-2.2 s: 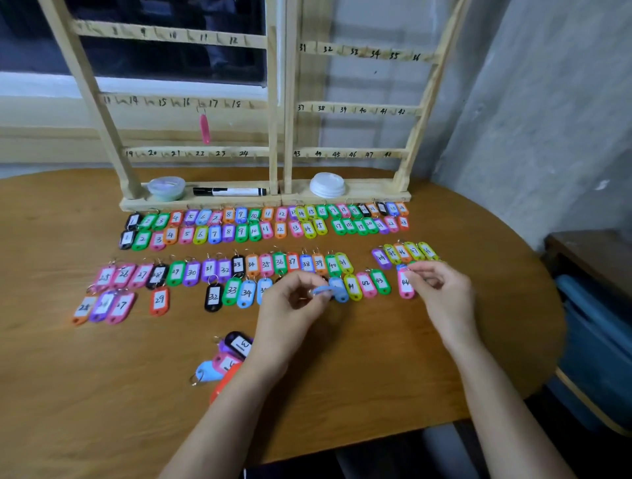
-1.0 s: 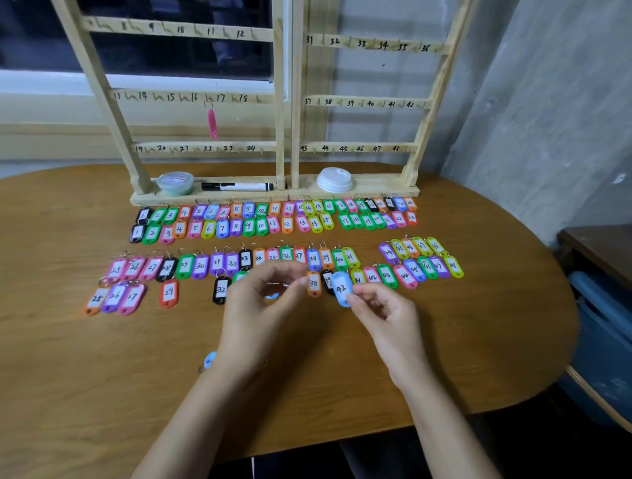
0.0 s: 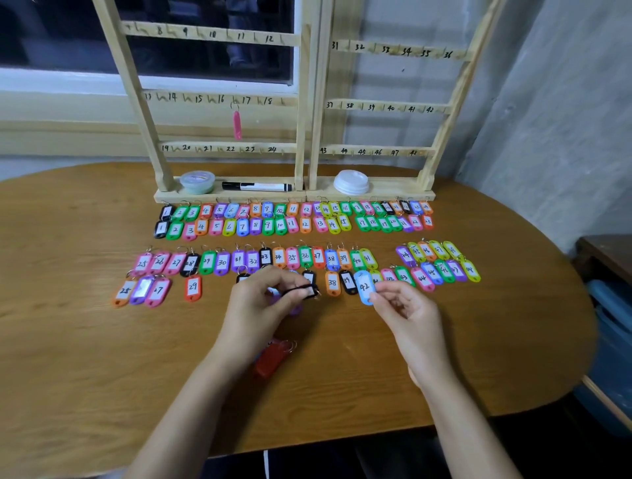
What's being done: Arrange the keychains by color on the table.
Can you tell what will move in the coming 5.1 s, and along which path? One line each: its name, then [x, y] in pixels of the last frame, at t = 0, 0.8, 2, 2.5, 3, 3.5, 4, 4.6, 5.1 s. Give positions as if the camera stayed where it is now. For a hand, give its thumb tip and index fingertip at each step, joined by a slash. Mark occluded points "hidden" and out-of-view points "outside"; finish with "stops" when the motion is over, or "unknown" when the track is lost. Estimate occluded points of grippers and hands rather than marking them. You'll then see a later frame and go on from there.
light blue key tag 42: [364, 287] [386, 251] [380, 257] stops
black key tag 31: [299, 289] [301, 284] [347, 280] [342, 282] [340, 283] [285, 276] [227, 283] [226, 286] [224, 289]
purple key tag 28: [293, 309] [295, 310] [295, 310] [290, 315] [261, 275] [192, 284] [190, 285] [215, 289] [290, 292]
left hand: [304, 296]/[306, 288] [296, 288]/[296, 280] [290, 302]/[290, 294] [301, 318]/[308, 308] [260, 275]/[267, 260] [194, 292]/[189, 291] [191, 291]/[185, 289] [210, 300]/[201, 286] [241, 351]/[238, 331]
right hand: [371, 296]/[372, 287] [391, 249]/[393, 247] [347, 287]/[350, 283] [342, 289]/[344, 284] [339, 291]/[345, 280] [289, 282]/[289, 276] [230, 277]/[235, 263] [231, 290]/[230, 284] [292, 298]/[292, 296]

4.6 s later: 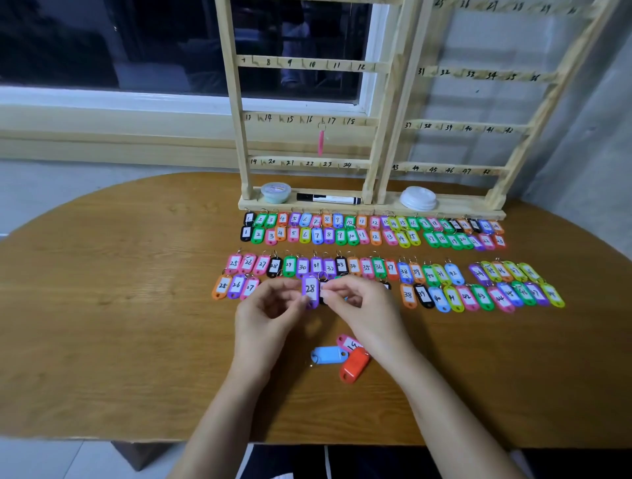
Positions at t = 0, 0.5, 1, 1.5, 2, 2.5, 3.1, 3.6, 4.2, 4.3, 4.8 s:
purple key tag 28: [310, 290] [375, 300] [373, 304] [372, 304] [328, 288] [263, 289] stops
light blue key tag 30: [330, 356] [332, 354] [329, 350] [318, 336] [258, 293] [230, 290] [230, 290] [298, 297] [399, 300] stops
pink key tag 37: [350, 344] [350, 344] [350, 344] [350, 344] [350, 344] [350, 344] [350, 344] [350, 344] [358, 344] [360, 345] [350, 323]
left hand: [304, 300]/[298, 287] [334, 350]/[330, 331] [329, 349]/[336, 336] [329, 344]/[328, 332] [255, 294]/[257, 291] [228, 290]/[225, 274] [230, 289]/[225, 275] [289, 304]/[282, 285] [347, 340]/[357, 318] [349, 343]/[363, 320] [351, 327]/[358, 319]
right hand: [324, 292]/[320, 287] [376, 305]/[378, 304] [374, 309]/[374, 307] [376, 310]/[374, 305] [331, 287]/[330, 285] [262, 281]/[270, 272] [266, 308]/[274, 290] [319, 290]/[312, 276] [406, 304]/[408, 296] [406, 305]/[409, 298] [407, 305]/[411, 300]

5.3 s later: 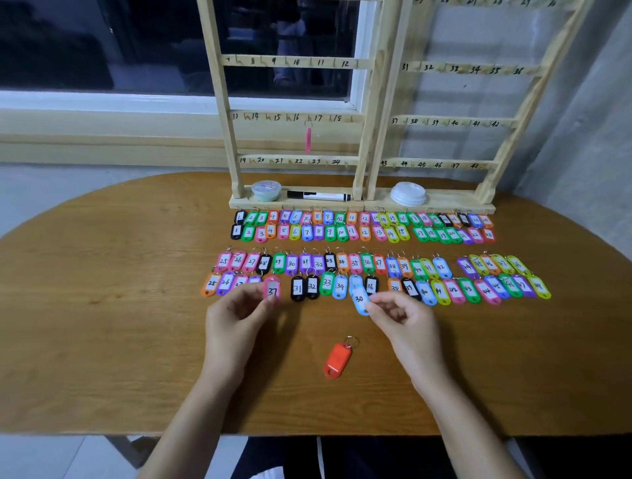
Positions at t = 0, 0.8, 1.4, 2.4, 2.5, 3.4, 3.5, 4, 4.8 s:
light blue key tag 30: [358, 295] [287, 284] stops
pink key tag 37: [272, 290] [257, 286] [314, 297] [379, 296] [388, 300] [400, 285] [395, 284] [382, 287] [382, 287]
red-orange key tag 43: [337, 360] [337, 360] [337, 360] [336, 353] [336, 348] [320, 300] [318, 295] [315, 297] [337, 289]
left hand: [275, 297]/[274, 296] [255, 292]/[251, 285] [300, 300]/[301, 296] [355, 365]/[350, 329] [349, 354]/[354, 326] [326, 294]/[335, 291] [321, 296]/[327, 284] [318, 296]/[321, 284] [330, 294]/[329, 279]
right hand: [366, 306]/[366, 301] [302, 276]/[307, 271] [321, 298]/[319, 294] [386, 298]/[384, 296] [393, 302]/[392, 299] [406, 284]/[405, 280] [400, 280]/[399, 277] [399, 293]/[399, 285] [379, 292]/[374, 283]

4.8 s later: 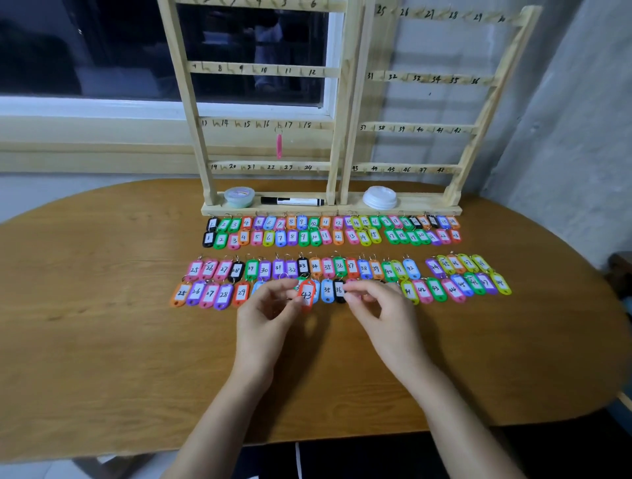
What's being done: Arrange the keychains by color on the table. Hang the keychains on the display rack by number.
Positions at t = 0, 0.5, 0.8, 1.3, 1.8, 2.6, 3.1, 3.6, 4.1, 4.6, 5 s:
red-orange key tag 43: [306, 294] [397, 285] [446, 259] [426, 267] [426, 267] [426, 267] [426, 267] [426, 267] [426, 267] [426, 267] hidden
left hand: [300, 299]/[298, 284] [386, 289]/[391, 280] [424, 286]/[427, 280] [437, 298]/[438, 291] [441, 280]/[432, 270] [443, 293]/[439, 293] [469, 309]/[462, 298] [456, 289]/[451, 283] [293, 251]/[295, 253] [189, 225]/[194, 223] [211, 231]/[209, 226]
right hand: [348, 296]/[344, 287] [402, 282]/[405, 278] [450, 256]/[450, 252] [446, 256]/[443, 252] [463, 287]/[451, 284] [473, 292]/[457, 294] [504, 289]/[494, 284] [495, 275]/[482, 272] [340, 242]/[334, 245] [228, 211]/[227, 213] [214, 203]/[214, 206]

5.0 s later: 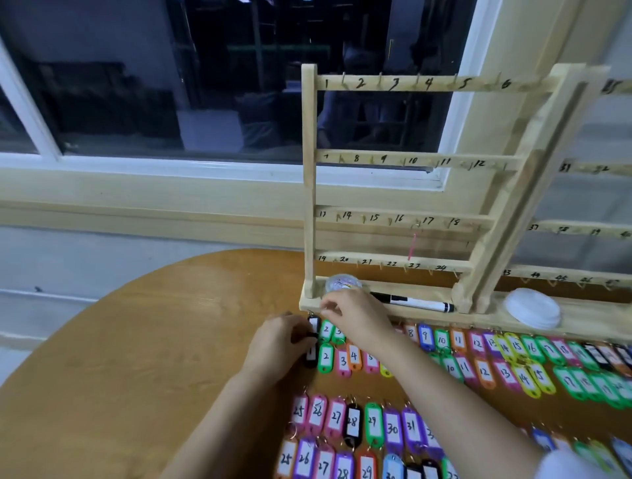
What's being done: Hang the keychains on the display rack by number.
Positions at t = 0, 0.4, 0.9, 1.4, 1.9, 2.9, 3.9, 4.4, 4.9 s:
black key tag 1: [311, 355] [300, 355] [297, 353] [310, 299] [353, 123] [339, 118] stops
black key tag 1: [313, 325] [310, 330] [312, 332] [333, 285] [370, 156] [347, 115] [344, 120] stops
left hand: [313, 338]/[310, 329] [297, 337]/[296, 335] [293, 333]/[293, 330] [303, 278]/[299, 283] [339, 82]/[339, 97] [333, 79]/[328, 96] [298, 295]/[297, 299] [317, 345]/[315, 336] [318, 339]/[320, 336]
right hand: [322, 306]/[319, 307] [304, 309]/[311, 309] [312, 309]/[310, 312] [337, 256]/[335, 259] [382, 108]/[380, 115] [365, 56]/[350, 74] [366, 298]/[363, 297] [347, 311]/[342, 308] [330, 310]/[315, 308]

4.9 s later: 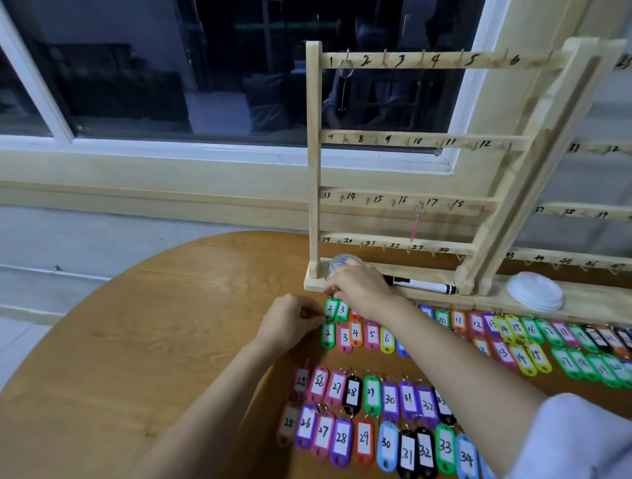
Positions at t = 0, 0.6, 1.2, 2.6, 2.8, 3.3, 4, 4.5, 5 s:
green key tag 2: [328, 336] [328, 328] [342, 194] [376, 95] stops
green key tag 2: [331, 309] [336, 303] [400, 204] [381, 100] stops
left hand: [321, 317]/[323, 314] [321, 308]/[318, 311] [348, 169]/[347, 173] [364, 58]/[367, 65] [353, 102]/[354, 105] [329, 276]/[327, 280] [345, 294]/[343, 296] [336, 293]/[338, 297] [331, 297]/[330, 301]
right hand: [334, 290]/[319, 288] [344, 279]/[343, 285] [400, 169]/[400, 180] [395, 39]/[389, 51] [402, 80]/[398, 71] [383, 270]/[380, 268] [355, 312]/[353, 307] [345, 313]/[343, 311] [339, 316]/[341, 316]

